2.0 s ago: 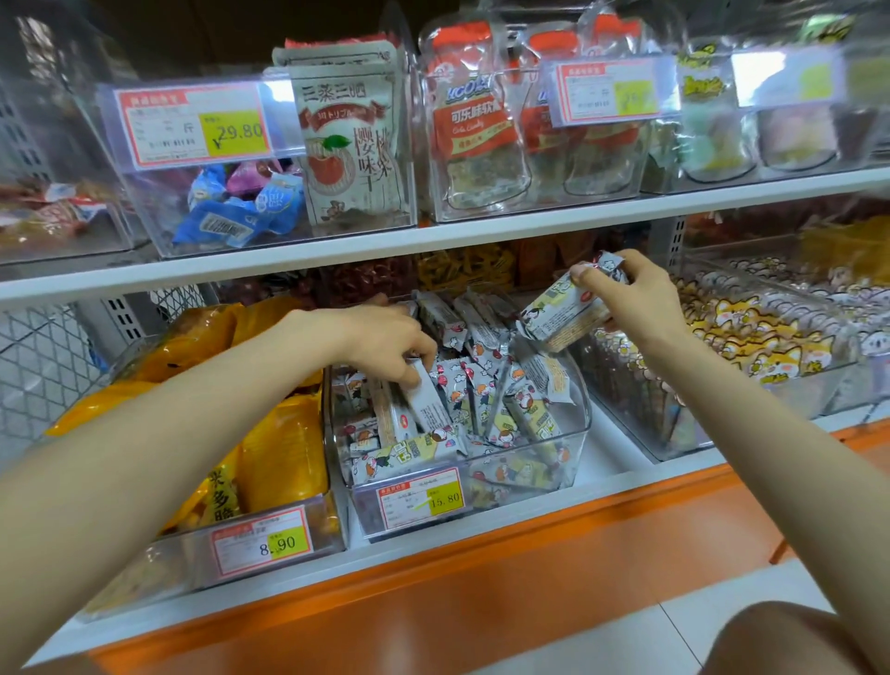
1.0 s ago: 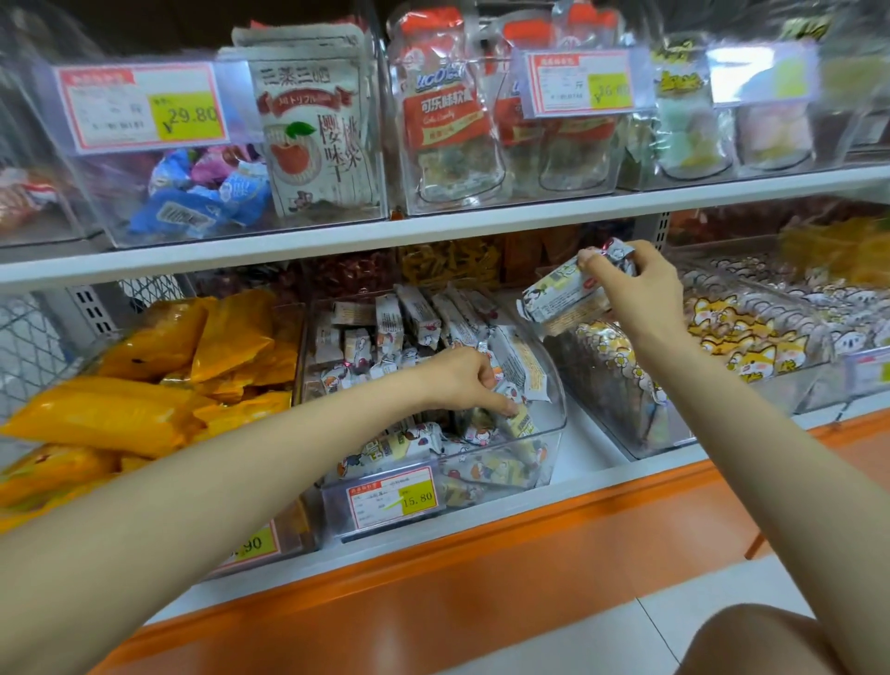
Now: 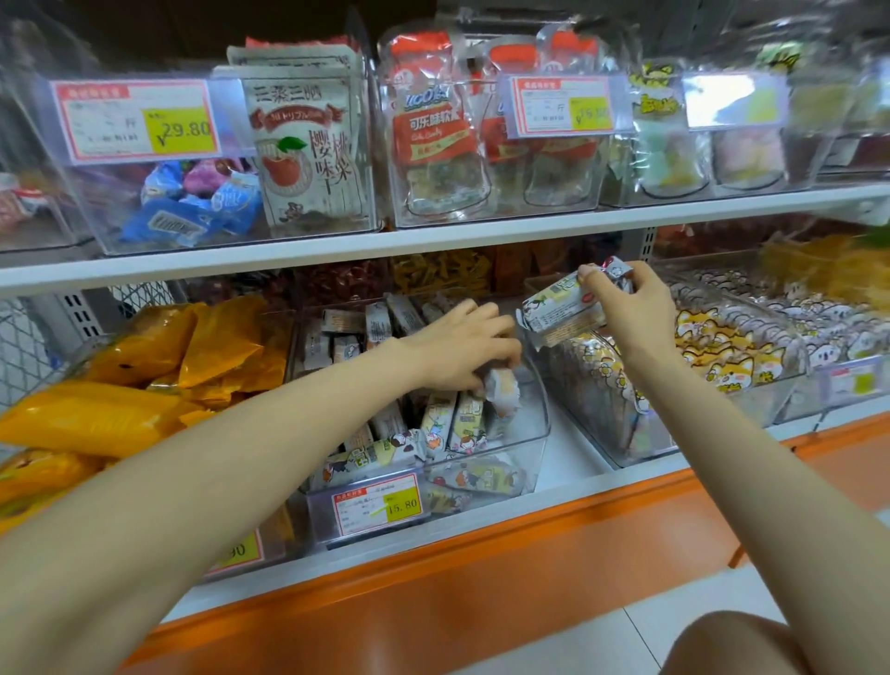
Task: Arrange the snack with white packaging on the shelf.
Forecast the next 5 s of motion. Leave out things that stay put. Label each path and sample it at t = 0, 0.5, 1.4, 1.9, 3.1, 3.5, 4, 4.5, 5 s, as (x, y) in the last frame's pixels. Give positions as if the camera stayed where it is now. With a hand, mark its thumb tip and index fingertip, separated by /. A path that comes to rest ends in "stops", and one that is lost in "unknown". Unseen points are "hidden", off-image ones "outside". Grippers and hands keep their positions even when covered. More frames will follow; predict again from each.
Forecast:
bunch of white snack packets: (572, 302) (567, 304) (552, 302) (552, 301) (492, 378) (503, 401) (504, 406) stops
white snack packet: (501, 385) (446, 326) (390, 341) (390, 341) hidden hidden hidden hidden hidden
white snack packet: (469, 418) (469, 418) (473, 415) (479, 401) (442, 408) (442, 408) (439, 400) hidden hidden
white snack packet: (371, 457) (371, 457) (371, 457) (371, 457) (371, 457) (372, 451) (403, 329) (423, 355) hidden
left hand: (492, 384)/(521, 353) (430, 326)/(450, 298) (493, 420)/(513, 408) (476, 409)/(504, 359) (391, 434)/(385, 416) (396, 461)/(397, 428) (412, 306)/(379, 294) (430, 347)/(407, 332) (423, 342)/(407, 300)
right hand: (581, 263)/(594, 274) (577, 265)/(588, 275) (561, 266)/(570, 273) (563, 265)/(573, 274) (467, 353)/(479, 338) (459, 363)/(456, 339) (426, 407)/(471, 393) (463, 306)/(486, 303) (464, 336)/(463, 313)

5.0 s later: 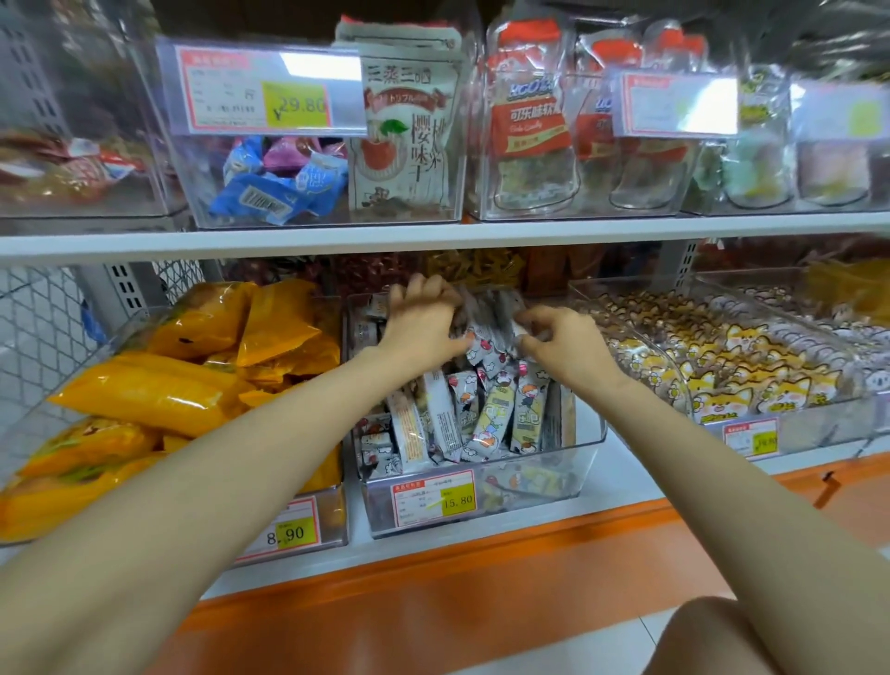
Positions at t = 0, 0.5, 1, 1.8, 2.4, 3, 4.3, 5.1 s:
white snack packet: hidden hidden hidden (441, 325) (440, 316) (424, 307) stops
white snack packet: hidden hidden (378, 308) (378, 308) (369, 293) (370, 302) (376, 312) (376, 312)
left hand: (476, 339)/(460, 294) (459, 340)/(455, 313) (411, 398)/(390, 366) (436, 435)/(414, 367) (366, 304)/(352, 269) (397, 337)/(395, 307) (397, 457)/(380, 407) (380, 374)/(365, 355)
right hand: (518, 336)/(517, 312) (531, 322)/(522, 311) (416, 401)/(434, 356) (446, 304)/(445, 306) (447, 349)/(447, 286) (441, 332)/(435, 297) (501, 417)/(459, 411) (411, 431)/(374, 427)

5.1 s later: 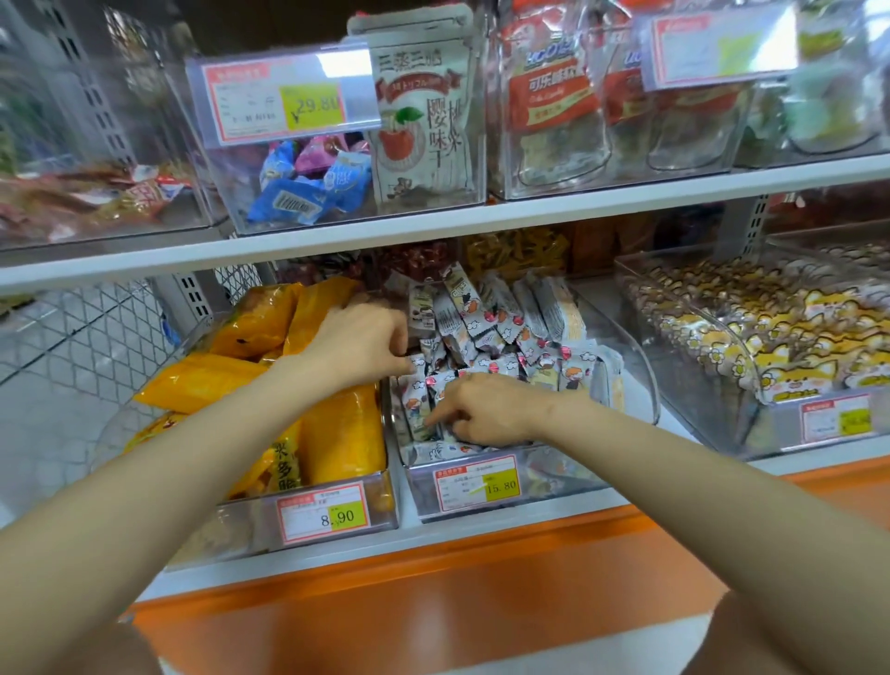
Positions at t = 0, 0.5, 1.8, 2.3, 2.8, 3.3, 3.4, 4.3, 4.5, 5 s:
white snack packet: (476, 432) (476, 432) (476, 432) (476, 432) (476, 432) (476, 432) (476, 432) (453, 438) (483, 436) (511, 337)
left hand: (420, 363)/(404, 345) (383, 356)/(375, 340) (373, 383)/(399, 351) (392, 377)/(414, 368) (415, 396)/(428, 401) (430, 421)/(438, 382) (435, 409)/(437, 383) (434, 377)/(428, 381) (438, 383)/(431, 382) (440, 385)/(444, 383)
right hand: (453, 418)/(417, 415) (428, 405)/(394, 389) (402, 396)/(427, 368) (424, 392)/(419, 352) (464, 444)/(434, 425) (506, 384)/(497, 367) (502, 395)/(494, 383) (469, 436)/(446, 441) (474, 426)/(471, 430) (536, 340)/(525, 315)

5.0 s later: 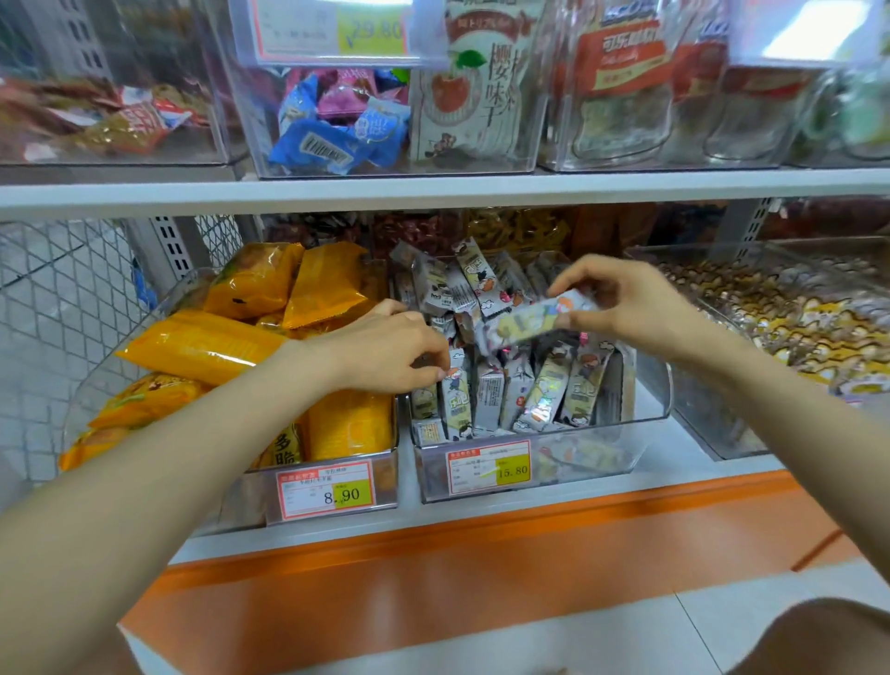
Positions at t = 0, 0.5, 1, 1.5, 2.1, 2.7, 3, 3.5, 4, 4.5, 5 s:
white snack packet: (535, 320) (561, 281) (564, 296) stops
white snack packet: (428, 431) (428, 431) (428, 431) (436, 434) (438, 432) (451, 402) (448, 406) (439, 387) (428, 400) stops
left hand: (451, 364)/(452, 362) (456, 366)/(467, 363) (406, 338)/(417, 340) (386, 348)/(405, 343) (404, 346)/(420, 344) (430, 363)/(433, 372) (436, 366)/(445, 359) (449, 386)/(446, 344) (448, 395)/(445, 351) (433, 369)/(439, 357) (434, 361)/(439, 370)
right hand: (555, 325)/(550, 298) (558, 297)/(567, 260) (476, 375)/(455, 373) (467, 406)/(413, 429) (450, 422)/(415, 422) (451, 408)/(457, 374) (454, 410)/(433, 379) (467, 397)/(444, 368) (443, 408)/(442, 376) (462, 441)/(435, 435) (482, 433)/(456, 438)

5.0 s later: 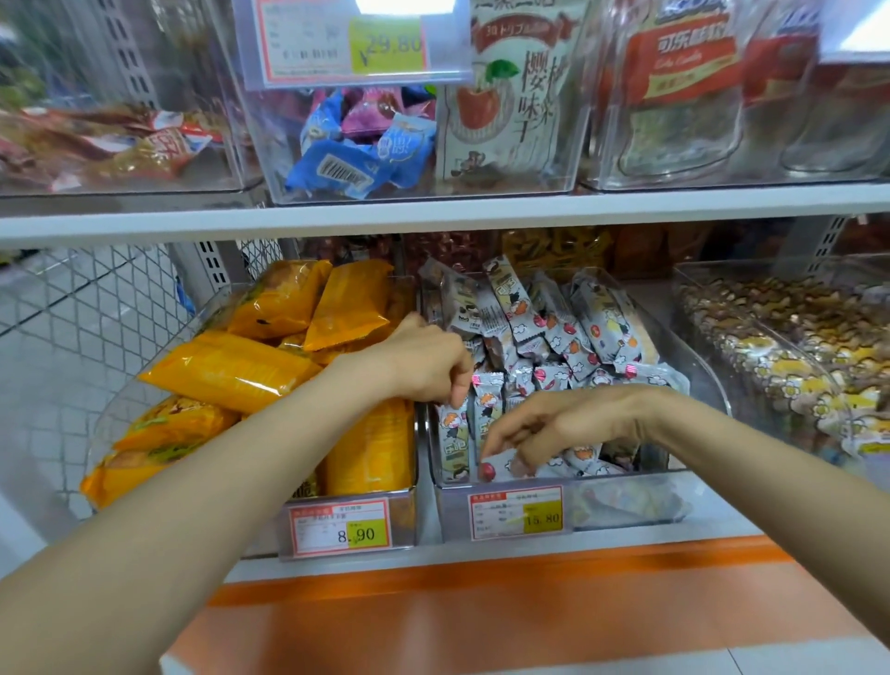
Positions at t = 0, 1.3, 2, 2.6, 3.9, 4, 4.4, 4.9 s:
white snack packet: (503, 466) (539, 465) (498, 437) (453, 446) (453, 450) (451, 450) (451, 460) (450, 462)
left hand: (460, 388)/(466, 397) (459, 421)/(445, 404) (466, 416)/(449, 404) (466, 437)/(462, 396) (465, 452)/(447, 411) (465, 453)/(448, 411) (461, 457)/(452, 432) (463, 407)/(459, 376)
right hand: (509, 474)/(481, 476) (495, 469)/(512, 458) (506, 458)/(485, 415) (466, 465)/(472, 447) (470, 485)/(463, 433) (473, 486)/(462, 430) (465, 486)/(460, 456) (522, 403)/(511, 398)

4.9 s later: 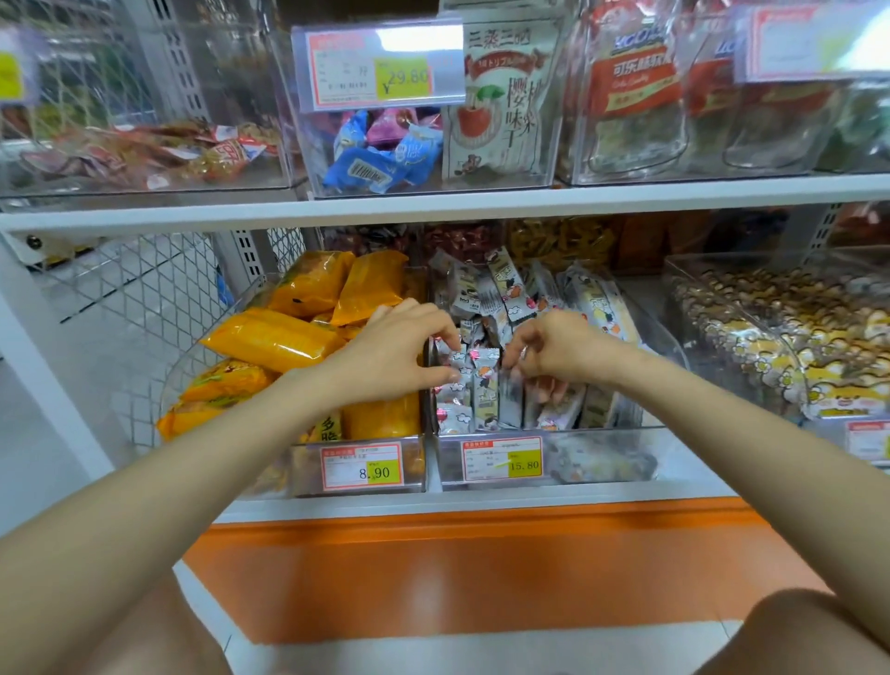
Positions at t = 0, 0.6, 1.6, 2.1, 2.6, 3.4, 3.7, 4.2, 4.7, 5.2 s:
white snack packet: (560, 409) (561, 399) (542, 374) (502, 373) (484, 390) (484, 391) (483, 404) hidden hidden hidden
white snack packet: hidden hidden hidden hidden hidden (550, 411) (534, 383) (483, 386) (484, 398) (482, 401)
left hand: (465, 369)/(462, 345) (474, 426)/(473, 399) (496, 396)/(497, 357) (495, 372)/(495, 338) (494, 379)/(495, 344) (494, 379)/(486, 365) (495, 334)/(497, 344) (494, 385)/(479, 359) (495, 416)/(486, 374) (495, 411)/(487, 372)
right hand: (517, 371)/(509, 368) (574, 356)/(564, 349) (559, 395)/(566, 352) (551, 405)/(562, 374) (559, 434)/(538, 430) (569, 432)/(564, 409) (552, 396)/(555, 390) (563, 405)/(545, 399) (575, 447)/(542, 434) (565, 464)/(538, 436)

